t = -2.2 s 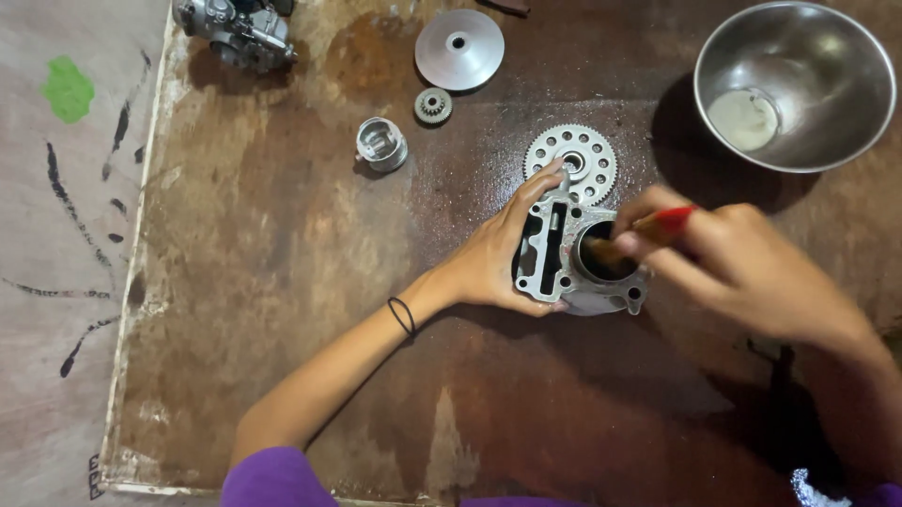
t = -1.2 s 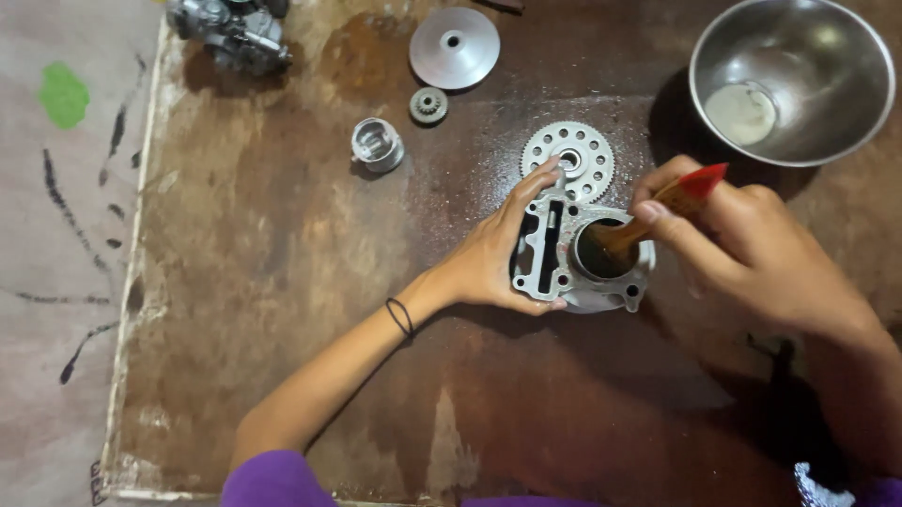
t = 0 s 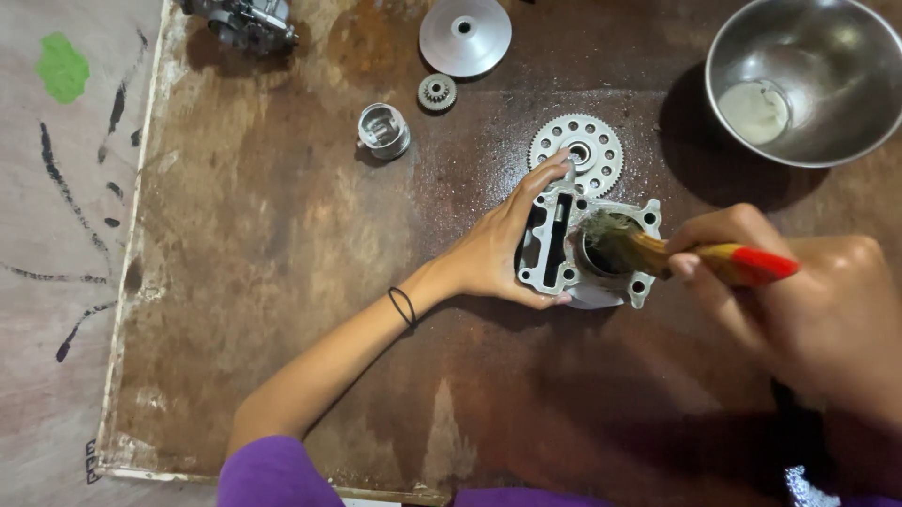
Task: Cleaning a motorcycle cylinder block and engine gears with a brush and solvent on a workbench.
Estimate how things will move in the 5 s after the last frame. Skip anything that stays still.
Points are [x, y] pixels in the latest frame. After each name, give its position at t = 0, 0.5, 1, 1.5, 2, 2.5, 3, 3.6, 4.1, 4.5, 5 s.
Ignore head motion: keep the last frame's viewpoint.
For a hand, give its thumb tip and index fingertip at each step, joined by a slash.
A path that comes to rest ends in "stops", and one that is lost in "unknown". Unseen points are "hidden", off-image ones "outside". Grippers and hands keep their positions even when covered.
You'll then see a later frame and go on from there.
wooden paintbrush with red-tipped handle: [684, 255] [692, 248] [628, 227] [635, 228] [643, 226] [665, 220] [667, 215] [647, 216] [654, 221] [679, 226] [660, 250]
right hand: [674, 262]/[690, 242] [695, 244]/[698, 232] [614, 244]/[615, 229] [616, 250]/[617, 231] [634, 255]/[621, 228] [660, 239]/[643, 231] [660, 232]/[645, 225] [682, 234]/[664, 164] [679, 241]/[685, 190] [716, 243]/[720, 193] [686, 269]/[727, 261]

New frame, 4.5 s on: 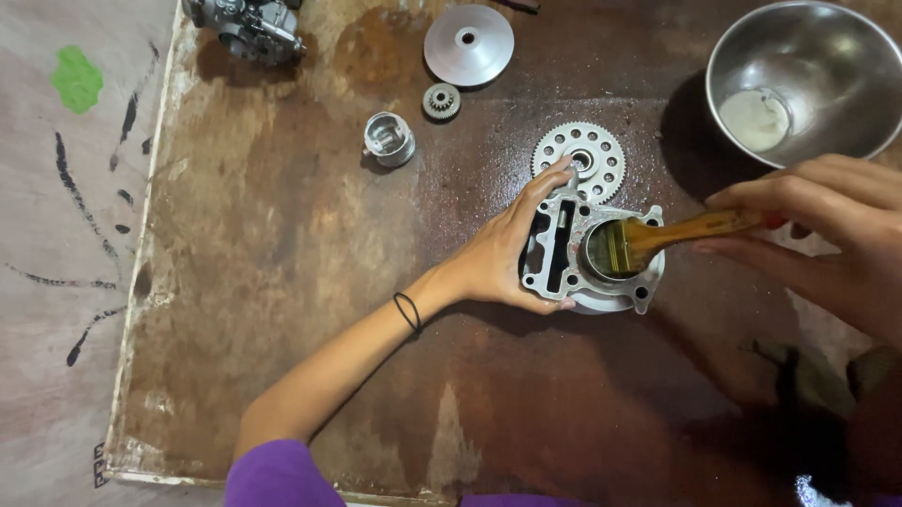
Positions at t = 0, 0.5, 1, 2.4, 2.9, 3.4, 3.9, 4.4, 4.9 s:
wooden paintbrush with red-tipped handle: [682, 231] [664, 255] [617, 278] [711, 236] [636, 236] [639, 244] [644, 249] [683, 238] [634, 215]
right hand: [719, 248]/[722, 199] [689, 273]/[730, 266] [592, 291]/[591, 261] [722, 226]/[743, 193] [620, 262]/[616, 225] [633, 256]/[626, 239] [651, 276]/[618, 230] [690, 226]/[691, 209] [632, 227]/[620, 219]

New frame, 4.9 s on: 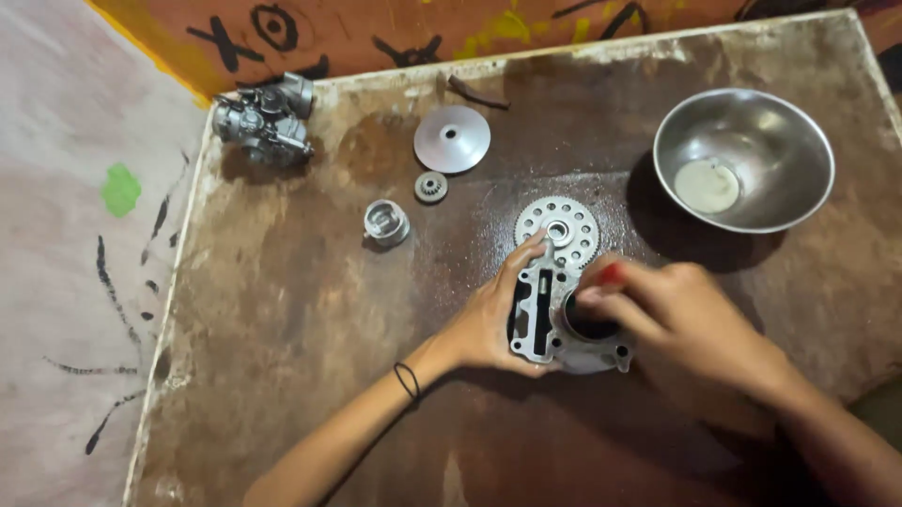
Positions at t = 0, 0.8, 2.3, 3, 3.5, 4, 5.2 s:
wooden paintbrush with red-tipped handle: [600, 289] [632, 287] [636, 291] [609, 312] [647, 292] [638, 278] [611, 294]
right hand: [599, 300]/[590, 292] [622, 309]/[615, 298] [629, 306]/[620, 297] [600, 338]/[581, 318] [635, 309]/[619, 294] [621, 288]/[609, 281] [612, 308]/[599, 301]

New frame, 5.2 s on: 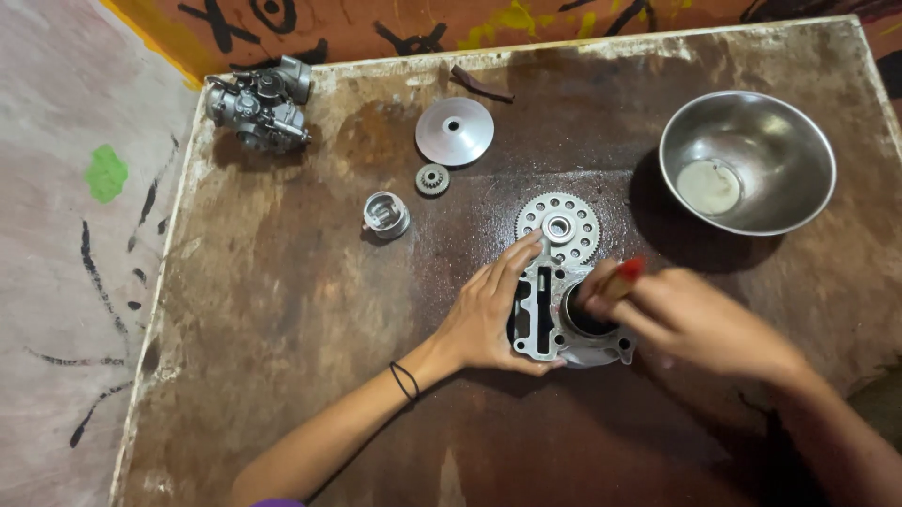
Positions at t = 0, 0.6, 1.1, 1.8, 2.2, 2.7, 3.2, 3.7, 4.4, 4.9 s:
wooden paintbrush with red-tipped handle: [612, 289] [631, 297] [664, 290] [613, 306] [620, 298] [647, 290] [636, 270] [637, 278] [617, 294] [634, 294]
right hand: [612, 303]/[599, 295] [611, 314]/[599, 307] [652, 304]/[632, 299] [616, 335]/[593, 313] [619, 326]/[600, 310] [641, 308]/[621, 303] [616, 282]/[605, 280] [625, 293]/[613, 290] [610, 317]/[599, 312] [622, 312]/[605, 306]

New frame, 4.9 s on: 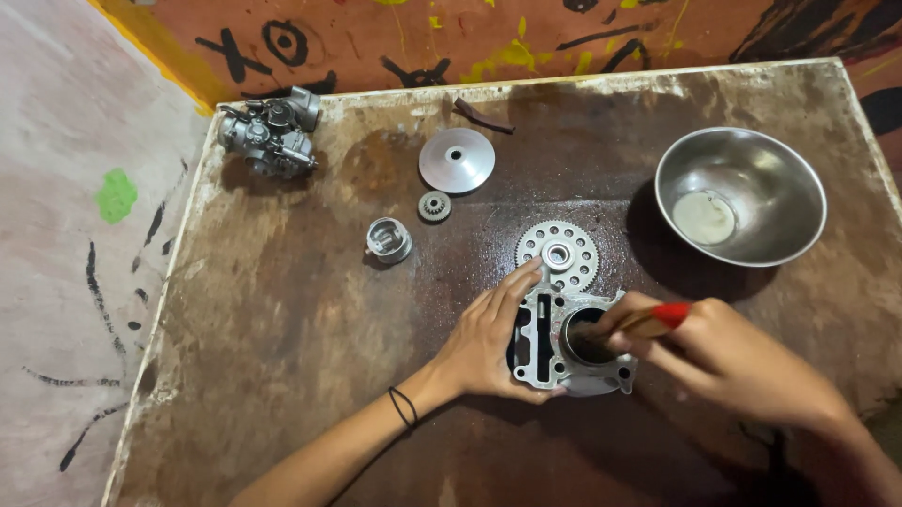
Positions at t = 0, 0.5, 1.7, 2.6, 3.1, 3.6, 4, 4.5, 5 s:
wooden paintbrush with red-tipped handle: [634, 324] [630, 319] [634, 373] [640, 370] [662, 364] [605, 336] [605, 327] [629, 322] [632, 299]
right hand: [622, 341]/[605, 335] [624, 342]/[605, 338] [638, 380]/[594, 329] [721, 375]/[687, 338] [727, 359]/[708, 335] [596, 360]/[582, 335] [604, 357]/[581, 331] [637, 339]/[609, 320] [628, 312]/[611, 303]

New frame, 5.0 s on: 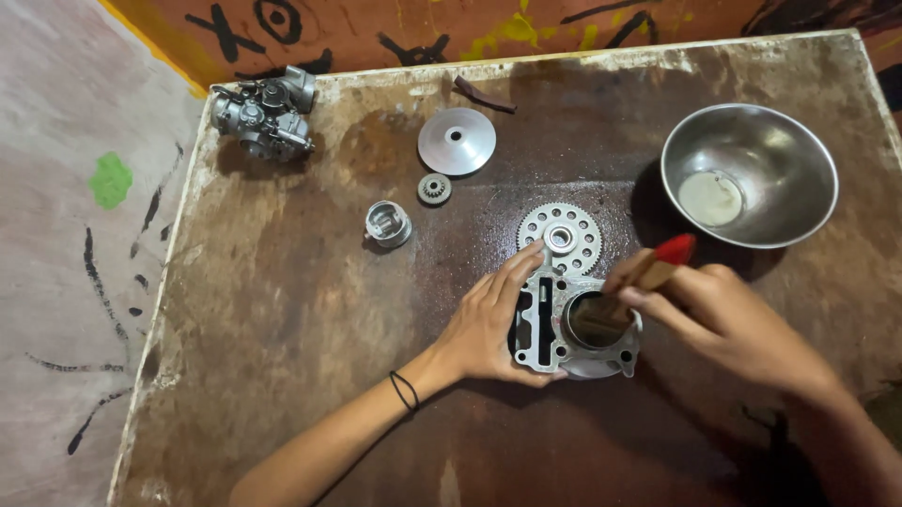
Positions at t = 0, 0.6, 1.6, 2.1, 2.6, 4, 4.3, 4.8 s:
wooden paintbrush with red-tipped handle: [636, 283] [605, 320] [648, 285] [643, 280] [617, 295] [622, 313] [595, 322] [613, 311]
right hand: [631, 296]/[614, 287] [607, 347]/[590, 333] [650, 295]/[626, 292] [640, 288]/[615, 286] [614, 321]/[601, 313] [618, 333]/[596, 320] [592, 341]/[586, 328] [616, 334]/[609, 334]

